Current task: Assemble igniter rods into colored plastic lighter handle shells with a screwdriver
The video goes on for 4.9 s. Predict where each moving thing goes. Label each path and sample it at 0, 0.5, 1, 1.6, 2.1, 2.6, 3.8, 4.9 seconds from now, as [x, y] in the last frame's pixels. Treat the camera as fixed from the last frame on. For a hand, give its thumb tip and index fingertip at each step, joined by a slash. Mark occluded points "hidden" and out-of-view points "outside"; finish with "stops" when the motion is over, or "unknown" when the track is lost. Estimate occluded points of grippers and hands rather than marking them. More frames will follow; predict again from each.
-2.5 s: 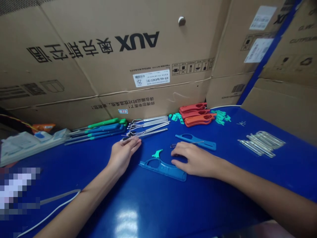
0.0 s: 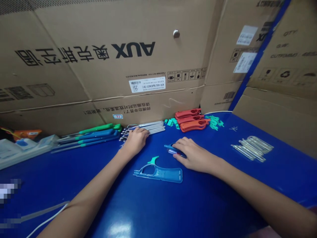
metal igniter rod with wires: [151, 132] [145, 136] stops
blue handle shell half: [161, 174] [161, 174] [165, 182] [154, 186] [162, 185] [161, 184] [160, 174] [193, 133]
blue handle shell half: [175, 149] [176, 148] [163, 168] [155, 182] [161, 178] [161, 177] [159, 170] [191, 130]
left hand: [147, 134]/[150, 134] [152, 154]/[151, 150] [144, 191]/[144, 183] [140, 187]/[142, 185] [139, 187]/[141, 185] [138, 186]/[140, 185] [139, 176]/[143, 177] [146, 170]/[148, 163]
right hand: [174, 155]/[171, 149] [179, 149]/[177, 147] [170, 167]/[164, 167] [162, 184]/[158, 184] [173, 191]/[165, 176] [170, 187]/[167, 178] [168, 178]/[165, 172] [194, 133]/[199, 132]

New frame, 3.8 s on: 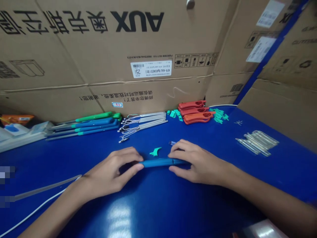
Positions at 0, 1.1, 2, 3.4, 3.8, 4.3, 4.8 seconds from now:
blue handle shell half: [163, 165] [199, 124] [196, 137] [201, 126] stops
blue handle shell half: [163, 161] [198, 121] [196, 135] [201, 124] stops
green plastic trigger: [155, 152] [155, 152] [151, 154] [170, 150] hidden hidden hidden
left hand: [142, 166]/[145, 168] [149, 161]/[150, 154] [148, 162]/[151, 158] [144, 161]/[146, 145] [84, 135]/[85, 129] [89, 128]/[95, 123] [120, 151]/[133, 135]
right hand: [172, 170]/[168, 163] [201, 124]/[207, 124] [201, 132]/[198, 133] [177, 150]/[171, 147] [227, 111]/[227, 112] [211, 107]/[208, 110] [176, 134]/[167, 133]

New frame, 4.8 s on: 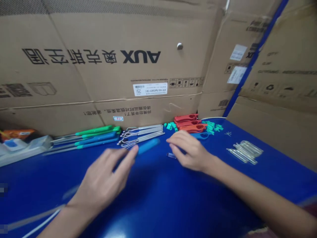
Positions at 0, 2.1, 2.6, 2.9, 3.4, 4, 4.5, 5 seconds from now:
small screwdriver: [172, 156] [172, 156] [172, 156] [172, 156] [172, 156] [176, 156] [168, 157] [169, 161]
blue lighter handle body: [148, 146] hidden [203, 160] [163, 178] [168, 182] [147, 175] [147, 168] [144, 166]
metal igniter rod with wires: hidden hidden [166, 124] [136, 133] [133, 147] [120, 137] [110, 136] [106, 137]
green plastic trigger: hidden hidden [194, 153] [182, 155] [163, 158] [141, 161] [139, 158] [136, 158]
left hand: [123, 163]/[136, 147] [161, 151]/[162, 147] [173, 145]/[173, 145] [156, 154]/[158, 154] [155, 161]/[157, 166] [140, 153]/[135, 148] [136, 147]/[129, 146] [134, 147]/[127, 147]

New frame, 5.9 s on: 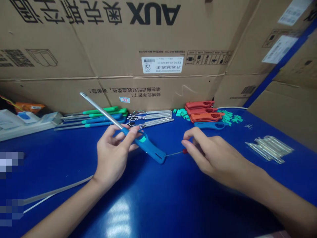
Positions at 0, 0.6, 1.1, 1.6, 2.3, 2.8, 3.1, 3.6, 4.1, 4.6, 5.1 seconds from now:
small screwdriver: [185, 151] [184, 150] [183, 151] [177, 139] [177, 140] [183, 140] [171, 147] [174, 156] [177, 165] [179, 174] [179, 174]
blue lighter handle body: [151, 148] [150, 147] [147, 144] [140, 130] [140, 128] [142, 130] [151, 137] [157, 144] stops
metal igniter rod with wires: [102, 111] [100, 110] [94, 106] [63, 113] [57, 113] [57, 110] [64, 108] [79, 111] [88, 114] stops
green plastic trigger: [143, 139] [142, 139] [140, 136] [133, 126] [133, 125] [135, 126] [143, 133] [151, 139] stops
left hand: [140, 129]/[130, 128] [140, 128]/[129, 127] [137, 127]/[127, 124] [131, 124]/[119, 120] [131, 124]/[117, 119] [133, 124]/[120, 120] [136, 127]/[123, 123] [145, 135]/[134, 130] [147, 137]/[136, 132] stops
right hand: [185, 145]/[183, 142] [183, 152]/[180, 138] [181, 144]/[179, 138] [177, 131]/[174, 139] [174, 139]/[179, 135] [179, 144]/[181, 140] [173, 142]/[173, 146] [172, 150]/[171, 153] [173, 153]/[172, 153] [173, 151]/[172, 156] [172, 151]/[173, 157]

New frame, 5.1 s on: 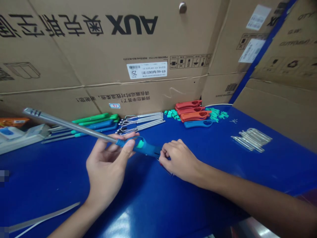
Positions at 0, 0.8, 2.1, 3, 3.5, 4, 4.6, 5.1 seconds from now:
blue lighter handle body: [147, 148] [146, 147] [151, 150] [152, 153] [180, 153] [183, 158] [171, 165] [161, 165]
blue handle shell half: hidden hidden hidden hidden [160, 166] [98, 190] hidden hidden
metal igniter rod with wires: [72, 126] [76, 126] [104, 128] [118, 139] [137, 117] [143, 123] [143, 155] [120, 167]
green plastic trigger: [141, 144] [140, 143] [145, 144] [158, 143] [166, 143] [166, 144] [163, 158] [162, 162]
clear fuel tank: hidden hidden hidden hidden [170, 162] [179, 164] [189, 173] hidden
left hand: [135, 141]/[125, 138] [134, 140]/[123, 137] [135, 136]/[132, 135] [148, 150]/[148, 149] [141, 143]/[140, 143] [131, 139]/[134, 141] [148, 161]/[151, 155] [151, 164]/[151, 163]
right hand: [164, 152]/[165, 158] [166, 154]/[164, 157] [183, 134]/[180, 132] [152, 158]/[152, 165] [159, 136]/[158, 141] [162, 135]/[159, 143] [154, 166]/[156, 165] [158, 164]/[156, 161]

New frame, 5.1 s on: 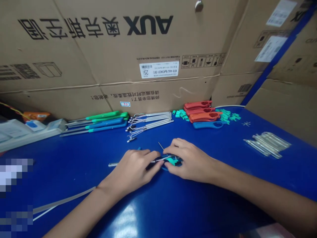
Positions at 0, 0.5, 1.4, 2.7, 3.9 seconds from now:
blue lighter handle body: [171, 163] [169, 166] [163, 166] [165, 147] [172, 154]
green plastic trigger: [171, 161] [172, 161] [167, 155] [154, 173] [154, 173]
clear fuel tank: hidden hidden [181, 161] [176, 169] [165, 157]
left hand: [161, 162]/[160, 161] [161, 163]/[159, 165] [158, 154]/[157, 158] [154, 152]/[157, 152] [150, 148]/[154, 143]
right hand: [168, 162]/[166, 160] [167, 163]/[164, 160] [171, 158]/[161, 149] [172, 155]/[165, 153] [164, 161]/[162, 155]

